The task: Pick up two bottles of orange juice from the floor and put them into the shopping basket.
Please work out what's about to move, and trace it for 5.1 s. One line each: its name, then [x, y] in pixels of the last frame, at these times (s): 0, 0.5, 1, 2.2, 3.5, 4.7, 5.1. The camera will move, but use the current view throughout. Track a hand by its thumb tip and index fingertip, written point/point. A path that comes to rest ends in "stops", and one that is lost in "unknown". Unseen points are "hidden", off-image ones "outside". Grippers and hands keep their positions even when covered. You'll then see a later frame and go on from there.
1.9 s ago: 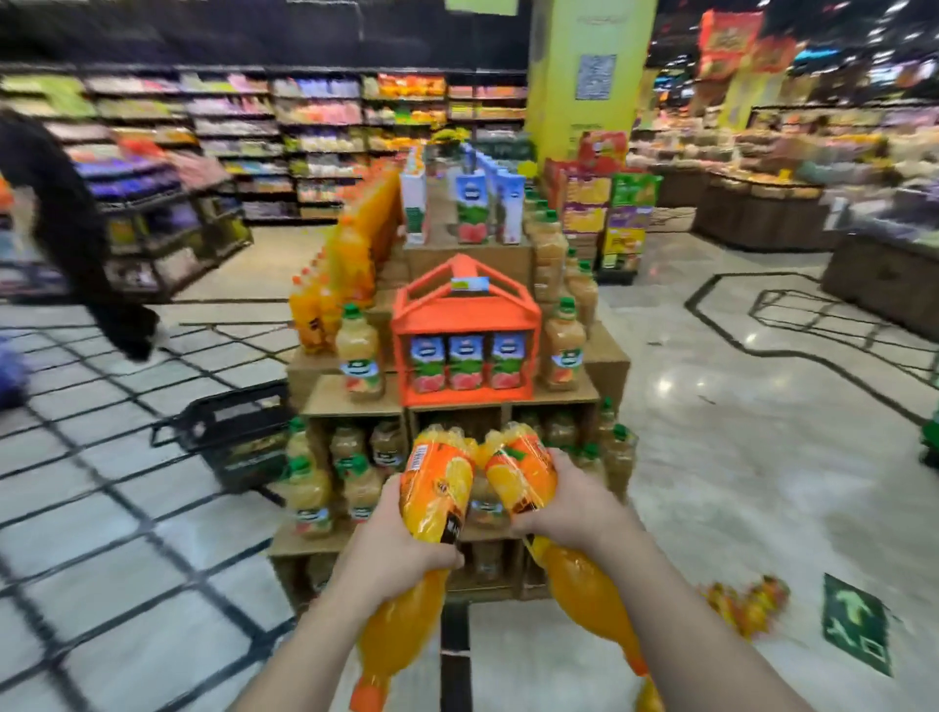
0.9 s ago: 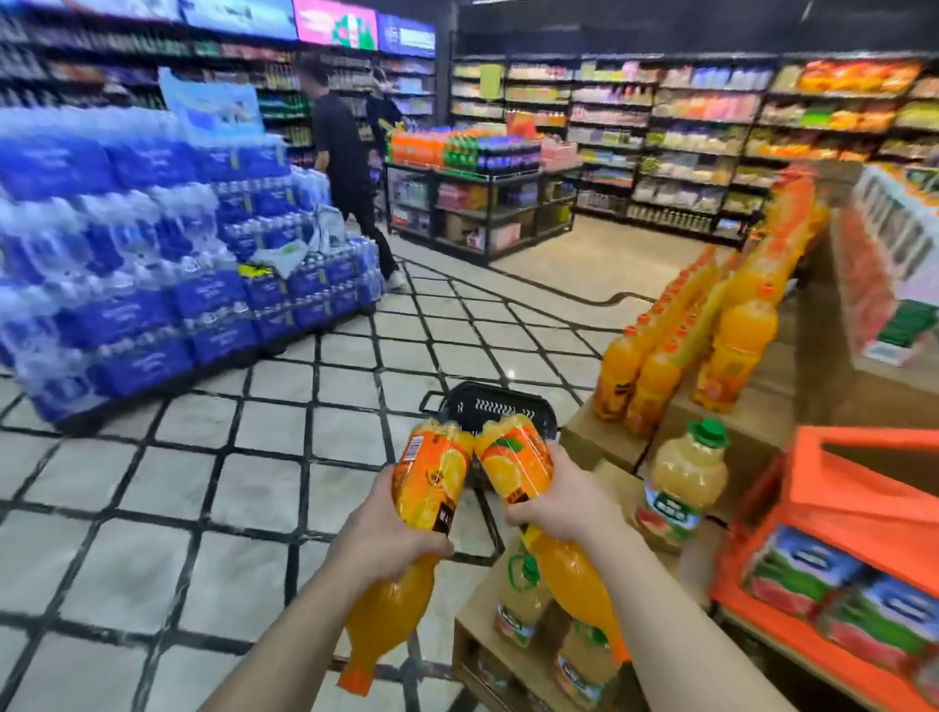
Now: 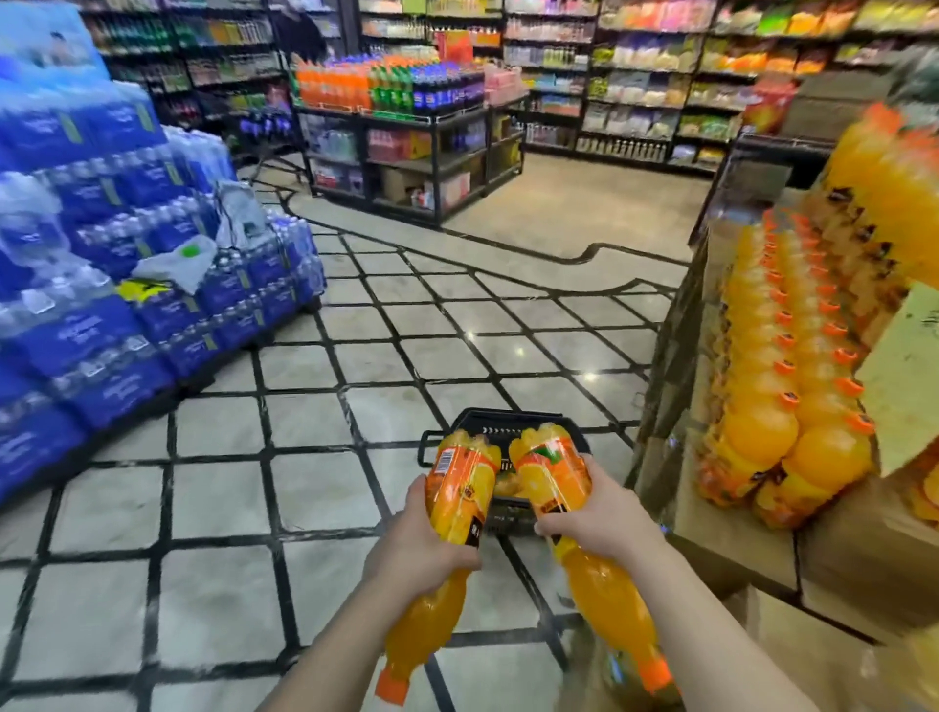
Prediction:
orange juice bottle: [442, 555] [471, 397] [485, 351] [500, 463] [518, 420] hidden hidden
orange juice bottle: [584, 543] [554, 397] [541, 356] [523, 472] [529, 431] hidden hidden
left hand: [489, 559]/[425, 472] [502, 398]/[466, 361] [507, 350]/[485, 331] [499, 474]/[501, 448] [517, 428]/[533, 411] [610, 291]/[684, 275] [655, 436]/[805, 428]
right hand: [529, 527]/[579, 453] [523, 391]/[559, 360] [521, 348]/[554, 341] [518, 464]/[546, 481] [535, 433]/[567, 433] [622, 309]/[719, 309] [678, 465]/[881, 519]

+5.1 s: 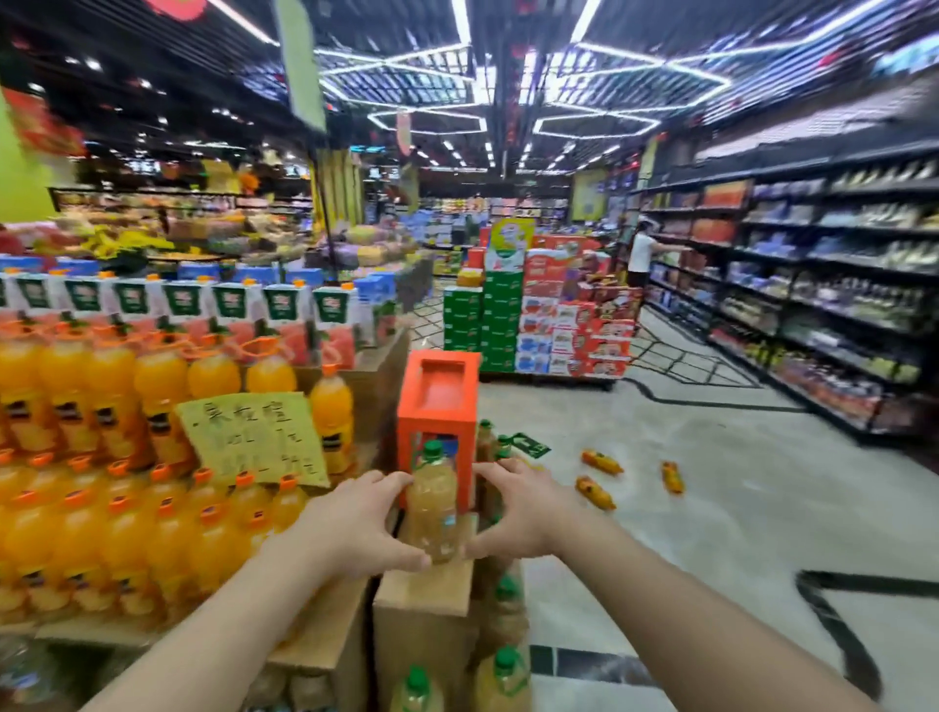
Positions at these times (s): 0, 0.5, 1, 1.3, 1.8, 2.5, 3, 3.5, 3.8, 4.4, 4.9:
left hand: [437, 563]/[415, 473] [680, 519]/[649, 453] [702, 446]/[685, 413] [679, 417]/[662, 394] [663, 380]/[645, 365] [612, 362]/[598, 354] [588, 374]/[575, 370] [580, 428]/[564, 428] [577, 467]/[560, 467] [571, 497]/[555, 497] [570, 504]/[551, 507]
right hand: [456, 550]/[474, 458] [712, 517]/[721, 449] [734, 447]/[750, 412] [706, 416]/[721, 391] [680, 377]/[682, 361] [628, 364]/[628, 354] [603, 374]/[604, 369] [587, 424]/[589, 424] [586, 467]/[591, 464] [586, 491]/[594, 487] [578, 486]/[584, 482]

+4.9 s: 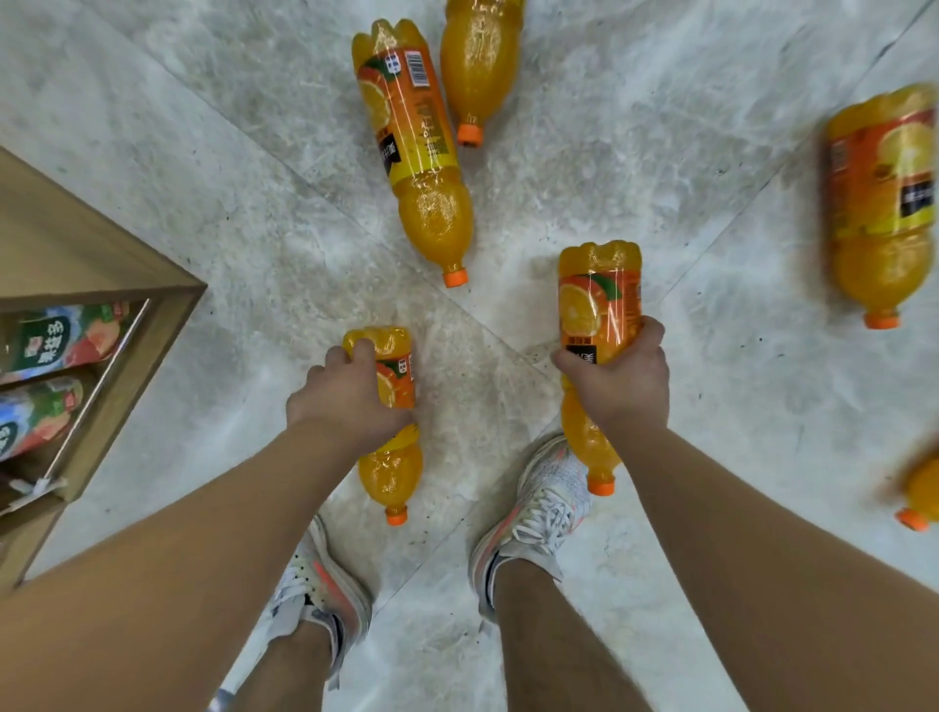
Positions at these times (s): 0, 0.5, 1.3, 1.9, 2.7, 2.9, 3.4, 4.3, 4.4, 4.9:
orange juice bottle: [386, 420] [381, 417] outside hidden hidden hidden hidden hidden hidden hidden
orange juice bottle: [599, 360] [524, 399] hidden hidden hidden hidden hidden hidden hidden hidden
left hand: [420, 415]/[366, 350] [421, 432]/[346, 396] unknown
right hand: [558, 351]/[629, 323] [487, 391]/[552, 359] unknown

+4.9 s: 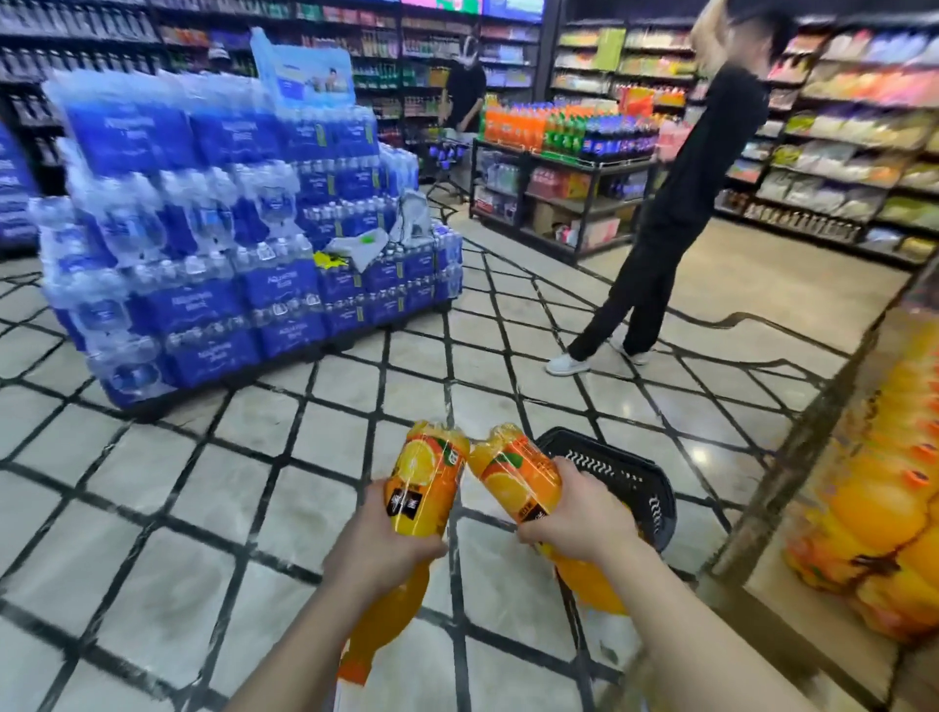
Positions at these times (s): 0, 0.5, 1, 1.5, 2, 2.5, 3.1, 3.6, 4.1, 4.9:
orange juice bottle: [402, 543] [482, 417] [570, 388] [599, 403] [596, 461] [582, 499] [577, 504] [576, 505] [576, 505] hidden
orange juice bottle: [549, 517] [585, 423] [657, 390] [660, 411] [628, 481] [607, 530] [614, 529] [612, 528] [612, 528] hidden
left hand: [452, 542]/[401, 482] [512, 400]/[492, 367] [604, 365]/[584, 345] [626, 379]/[619, 365] [623, 443]/[622, 435] [605, 492]/[603, 478] [595, 497]/[600, 476] [614, 473]/[643, 460] [644, 397]/[688, 397] [679, 384]/[786, 395]
right hand: [515, 534]/[553, 458] [551, 414]/[599, 396] [632, 377]/[671, 374] [645, 385]/[681, 406] [632, 451]/[647, 482] [615, 506]/[623, 534] [615, 509]/[643, 539] [628, 479]/[664, 495] [662, 404]/[714, 422] [698, 398]/[811, 433]

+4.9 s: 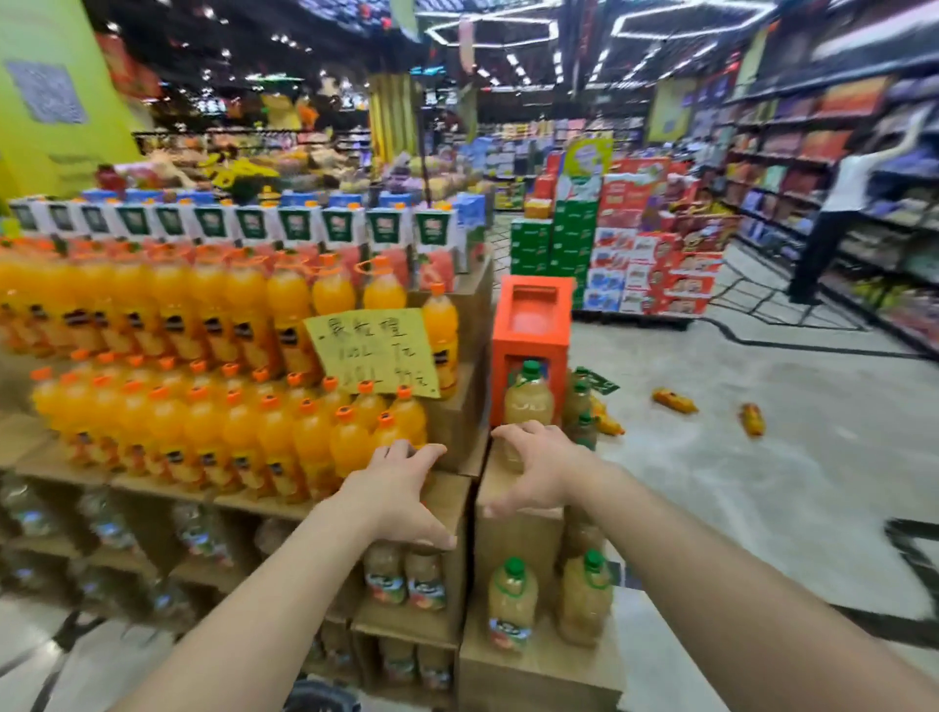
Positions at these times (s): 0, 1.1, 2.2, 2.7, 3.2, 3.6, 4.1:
left hand: [457, 544]/[445, 445] [838, 432]/[820, 373] [809, 309]/[795, 287] [776, 289]/[767, 274] [754, 281]/[751, 271] [756, 288]/[748, 281] [738, 340]/[727, 335]
right hand: [485, 514]/[493, 428] [908, 431]/[917, 383] [842, 307]/[846, 290] [808, 289]/[816, 280] [789, 284]/[798, 281] [780, 295]/[787, 294] [759, 352]/[775, 354]

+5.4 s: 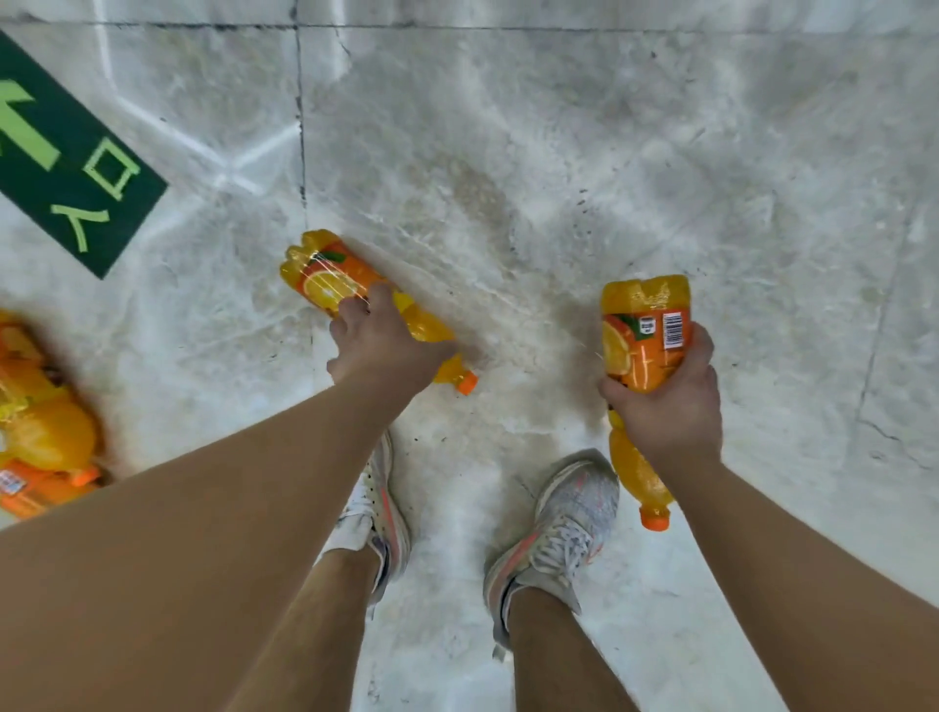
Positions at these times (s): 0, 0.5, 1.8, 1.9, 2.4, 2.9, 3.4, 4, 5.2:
orange juice bottle: [647, 393] [507, 354] hidden hidden hidden hidden hidden hidden hidden
left hand: [457, 344]/[385, 290] [420, 282]/[333, 315] unknown
right hand: [604, 379]/[692, 327] [460, 351]/[533, 283] unknown

